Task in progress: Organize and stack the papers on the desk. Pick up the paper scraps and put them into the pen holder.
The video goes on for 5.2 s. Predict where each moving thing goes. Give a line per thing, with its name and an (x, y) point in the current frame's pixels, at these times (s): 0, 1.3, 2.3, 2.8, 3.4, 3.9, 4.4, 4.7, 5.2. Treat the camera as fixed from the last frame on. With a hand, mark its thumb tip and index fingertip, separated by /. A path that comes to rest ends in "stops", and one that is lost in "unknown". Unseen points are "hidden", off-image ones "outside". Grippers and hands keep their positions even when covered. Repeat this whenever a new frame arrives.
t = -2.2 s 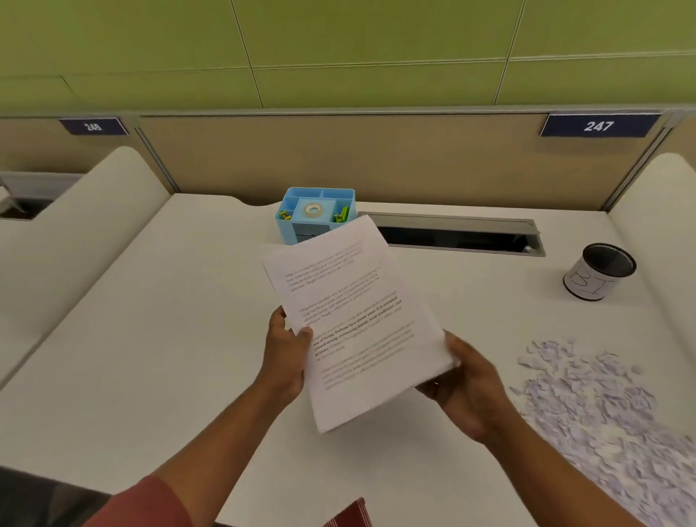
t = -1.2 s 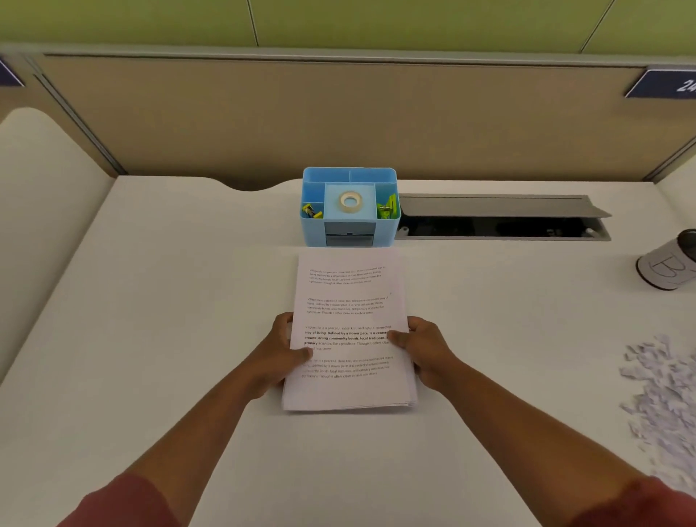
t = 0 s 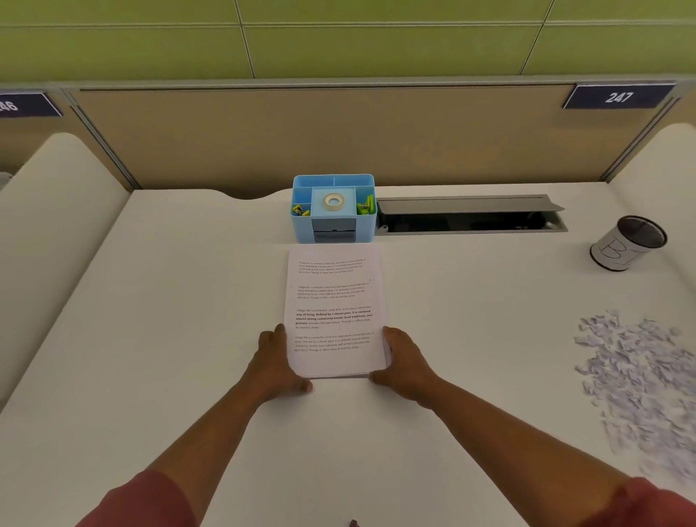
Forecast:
pinch of paper scraps: hidden hidden hidden hidden (592, 332) (644, 285) (650, 227) (656, 241) hidden
left hand: (313, 391)/(288, 342) (500, 372)/(474, 336) (560, 332)/(548, 311) (564, 330)/(552, 304) (563, 330)/(551, 303) (567, 320)/(555, 294) (562, 331)/(551, 304) stops
right hand: (369, 378)/(384, 334) (554, 386)/(558, 350) (675, 350)/(663, 332) (632, 323)/(622, 297) (613, 330)/(604, 334) (650, 273)/(648, 271) (661, 223)/(649, 221) (673, 226)/(657, 220) (599, 335)/(580, 310)

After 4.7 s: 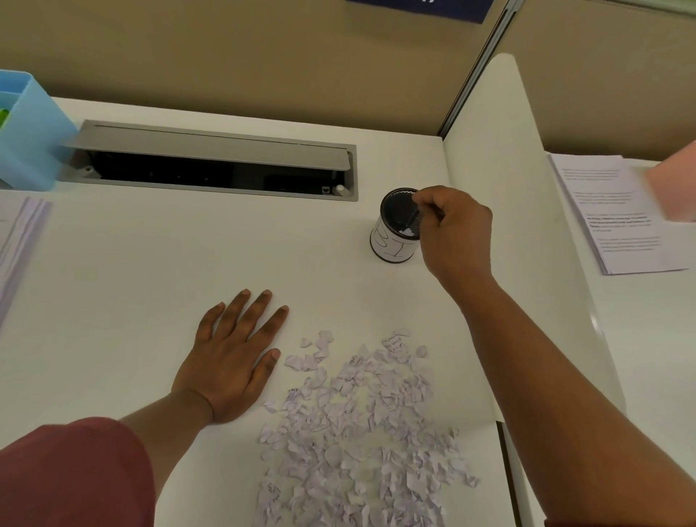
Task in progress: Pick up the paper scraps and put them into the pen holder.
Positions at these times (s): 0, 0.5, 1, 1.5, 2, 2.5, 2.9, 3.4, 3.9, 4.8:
pinch of paper scraps: (313, 350) (313, 350) (342, 311) (375, 267) hidden hidden hidden hidden hidden hidden
pinch of paper scraps: hidden hidden hidden hidden hidden hidden (381, 358) (394, 324) (416, 207) (413, 202)
right hand: (427, 211)/(414, 200) (298, 362)/(302, 319) (332, 358)/(317, 356) (385, 264)/(370, 254) (423, 206)/(407, 193) (384, 322)/(382, 296) (385, 363)/(378, 347) (395, 318)/(394, 315) (423, 198)/(415, 197) (419, 200)/(414, 199)

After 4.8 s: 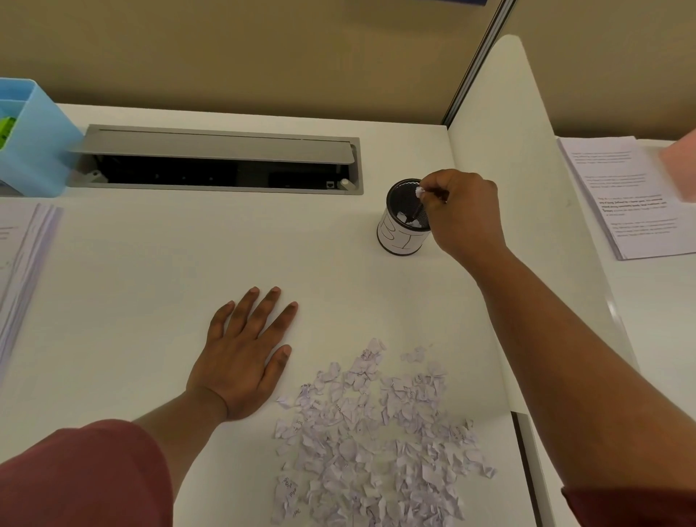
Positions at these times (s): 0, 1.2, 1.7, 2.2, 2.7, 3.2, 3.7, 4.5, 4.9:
pinch of paper scraps: hidden (355, 373) (372, 348) (420, 200) (429, 197) hidden hidden hidden hidden
pinch of paper scraps: hidden hidden hidden (378, 314) (378, 314) (378, 314) (367, 335) (412, 207) hidden
right hand: (425, 190)/(420, 189) (353, 376)/(348, 360) (370, 347)/(364, 343) (423, 200)/(416, 193) (437, 196)/(426, 184) (402, 251)/(391, 243) (372, 338)/(367, 334) (425, 208)/(416, 211) (411, 232)/(401, 224)

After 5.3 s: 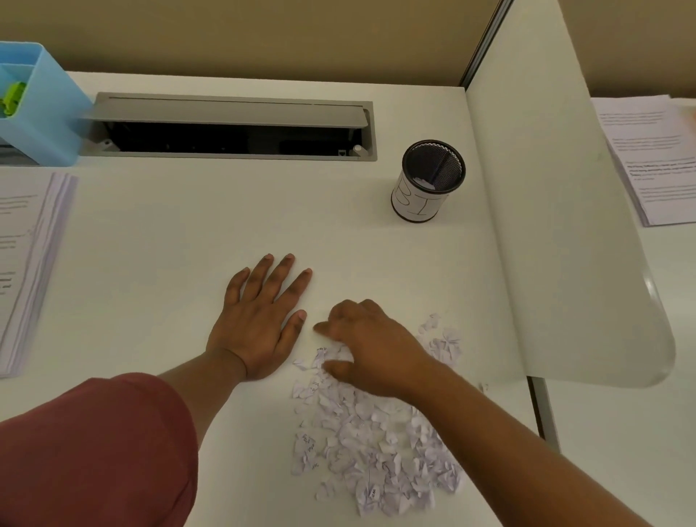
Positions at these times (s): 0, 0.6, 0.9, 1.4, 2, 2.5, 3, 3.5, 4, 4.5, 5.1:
pinch of paper scraps: (331, 353) (353, 343) (381, 302) (442, 154) (442, 134) (424, 179) hidden hidden hidden hidden hidden
pinch of paper scraps: hidden hidden hidden hidden hidden hidden (433, 343) (418, 338) (432, 207) (429, 163) (426, 181)
right hand: (324, 360)/(317, 321) (361, 340)/(353, 340) (383, 296)/(380, 295) (444, 149)/(441, 152) (446, 128)/(439, 138) (443, 181)/(433, 173) (416, 355)/(422, 307) (427, 334)/(415, 331) (430, 202)/(430, 201) (452, 148)/(443, 142) (467, 154)/(451, 142)

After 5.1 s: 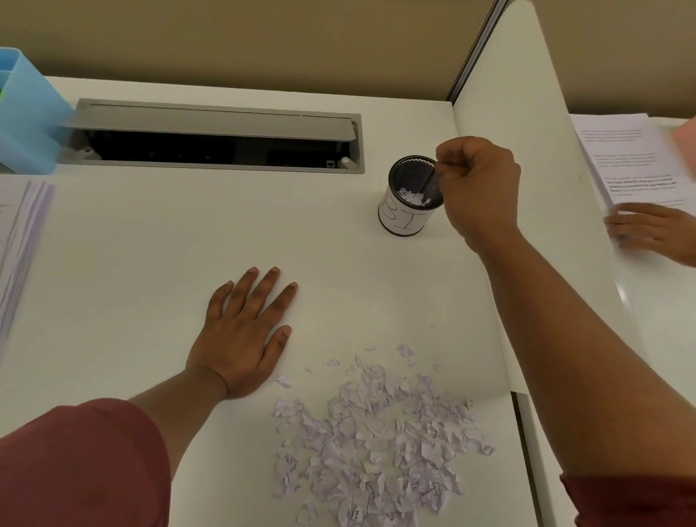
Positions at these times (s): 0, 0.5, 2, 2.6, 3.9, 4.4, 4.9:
pinch of paper scraps: hidden hidden (385, 353) (423, 265) hidden hidden hidden
right hand: (452, 172)/(437, 159) (442, 322)/(422, 302) (399, 355)/(396, 366) (424, 264)/(425, 259) (447, 267)/(426, 261) (437, 354)/(416, 342) (439, 349)/(434, 322)

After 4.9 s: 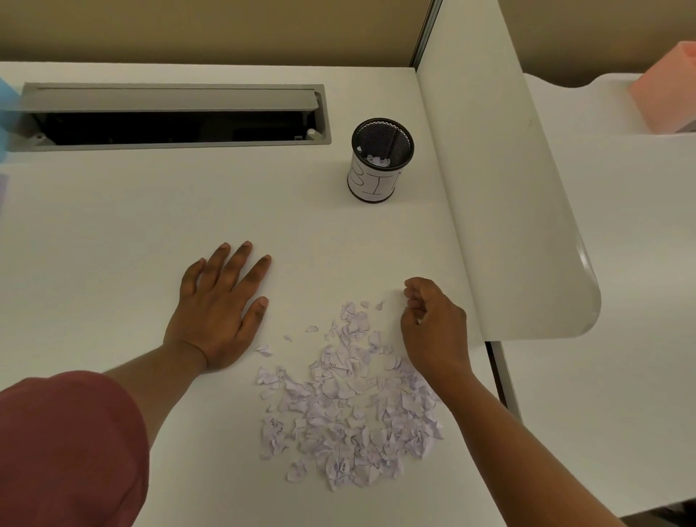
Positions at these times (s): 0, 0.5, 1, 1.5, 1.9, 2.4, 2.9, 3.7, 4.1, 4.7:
right hand: (414, 307)/(407, 281) (381, 304)/(381, 301) (387, 299)/(379, 295) (408, 137)/(407, 128) (410, 141)/(392, 131) (403, 294)/(391, 286) (400, 301)/(390, 305) (397, 158)/(403, 144) (403, 137)/(393, 130) (401, 281)/(395, 258)

